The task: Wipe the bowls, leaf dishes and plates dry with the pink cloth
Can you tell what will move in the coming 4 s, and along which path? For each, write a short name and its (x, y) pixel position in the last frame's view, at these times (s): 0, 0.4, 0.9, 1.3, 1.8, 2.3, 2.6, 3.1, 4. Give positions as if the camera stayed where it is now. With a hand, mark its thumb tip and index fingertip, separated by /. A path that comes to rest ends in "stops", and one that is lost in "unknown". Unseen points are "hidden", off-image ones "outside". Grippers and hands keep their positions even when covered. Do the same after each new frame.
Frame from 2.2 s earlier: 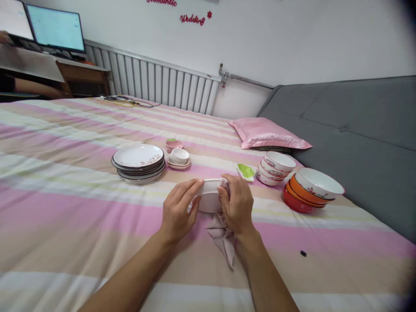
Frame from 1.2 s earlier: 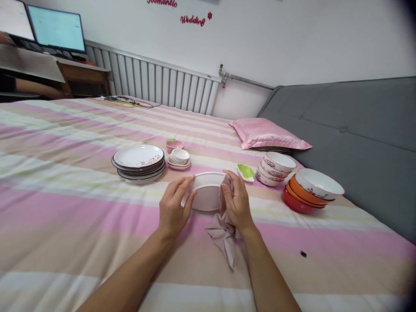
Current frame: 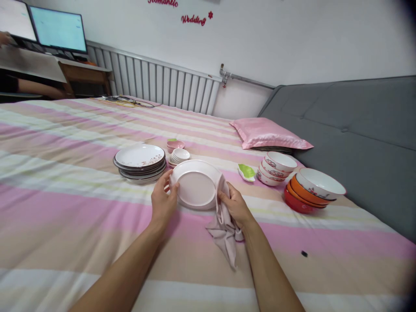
white plate: (197, 185) (195, 185) (211, 193) (208, 195) (204, 192) (206, 193) (207, 193) (204, 190) (199, 188)
pink cloth: (224, 223) (224, 223) (232, 220) (227, 225) (228, 222) (225, 234) (225, 231) (226, 228) (226, 225)
left hand: (178, 182)/(173, 171) (178, 182)/(171, 171) (201, 205)/(193, 196) (198, 193)/(193, 173) (195, 190)/(188, 171) (196, 192)/(191, 173) (196, 191)/(190, 172) (192, 188)/(184, 171) (187, 185)/(176, 172)
right hand: (218, 190)/(216, 182) (217, 190)/(215, 181) (233, 183)/(232, 176) (222, 189)/(222, 185) (221, 196)/(224, 182) (226, 183)/(223, 173) (226, 183)/(223, 177) (227, 182)/(223, 181) (223, 185)/(219, 186)

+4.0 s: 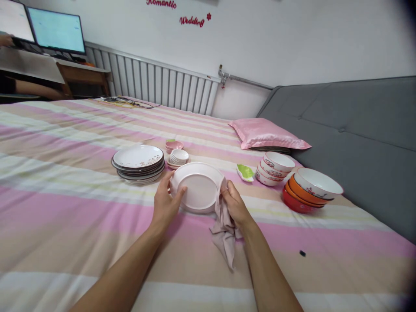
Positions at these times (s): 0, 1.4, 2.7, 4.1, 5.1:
white plate: (198, 188) (208, 189) (201, 190) (202, 189) (197, 186)
left hand: (185, 186)/(175, 172) (194, 201)/(189, 195) (189, 188)/(183, 171) (188, 187)/(183, 171) (182, 184)/(174, 171)
right hand: (221, 185)/(218, 186) (233, 180)/(228, 175) (223, 185)/(224, 171) (219, 188)/(222, 172) (215, 192)/(218, 190)

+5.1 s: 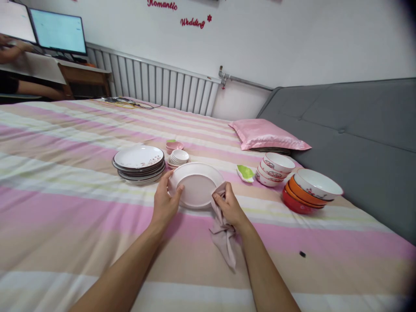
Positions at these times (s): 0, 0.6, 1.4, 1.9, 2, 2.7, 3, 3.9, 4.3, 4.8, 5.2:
white plate: (197, 186) (196, 186) (195, 185) (194, 185) (194, 185) (198, 187) (204, 190) (208, 200) (215, 194) (217, 192) (212, 196)
left hand: (182, 185)/(175, 171) (181, 184)/(173, 171) (180, 185)/(171, 172) (180, 186)/(170, 172) (179, 186)/(169, 172) (184, 186)/(176, 171) (189, 189)/(183, 172) (203, 204)/(209, 185) (201, 206)/(199, 200) (197, 191)/(199, 191) (195, 190)/(199, 188)
right hand: (215, 193)/(219, 190) (211, 197)/(214, 192) (210, 202)/(210, 189) (211, 200)/(210, 187) (212, 199)/(210, 187) (225, 186)/(217, 187) (230, 184)/(224, 190) (221, 191)/(218, 197) (240, 183)/(238, 191) (244, 182)/(239, 186) (234, 186)/(232, 193)

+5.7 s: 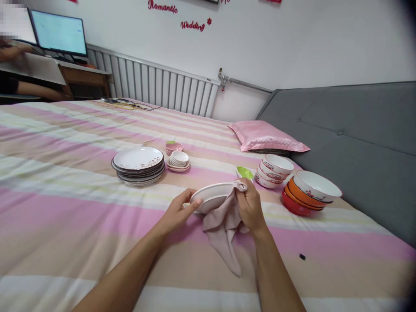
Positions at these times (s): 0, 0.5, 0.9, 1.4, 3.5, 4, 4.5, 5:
white plate: (214, 197) (207, 198) (207, 204) (216, 196) (185, 257) (192, 289) (186, 302) (172, 300)
pink cloth: (224, 224) (222, 224) (219, 228) (224, 223) (252, 262) outside outside outside
left hand: (202, 200)/(203, 199) (189, 189)/(191, 193) (199, 196)/(201, 201) (202, 199)/(204, 202) (159, 241)/(165, 226) outside/(155, 275) outside/(151, 292) outside/(154, 307)
right hand: (238, 185)/(233, 192) (234, 185)/(230, 192) (228, 190)/(225, 197) (242, 183)/(236, 188) (280, 253)/(269, 252) outside outside/(227, 290) outside/(151, 297)

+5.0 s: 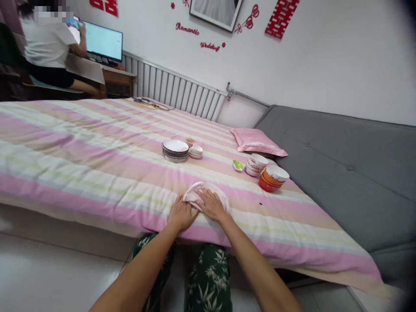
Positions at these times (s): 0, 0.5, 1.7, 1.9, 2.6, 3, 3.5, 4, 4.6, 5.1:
right hand: (197, 201)/(196, 191) (195, 188)/(198, 181) (210, 197)/(210, 189) (202, 209)/(200, 195) (194, 190)/(190, 185) (198, 184)/(193, 183) (211, 184)/(207, 182) (217, 189)/(213, 184) stops

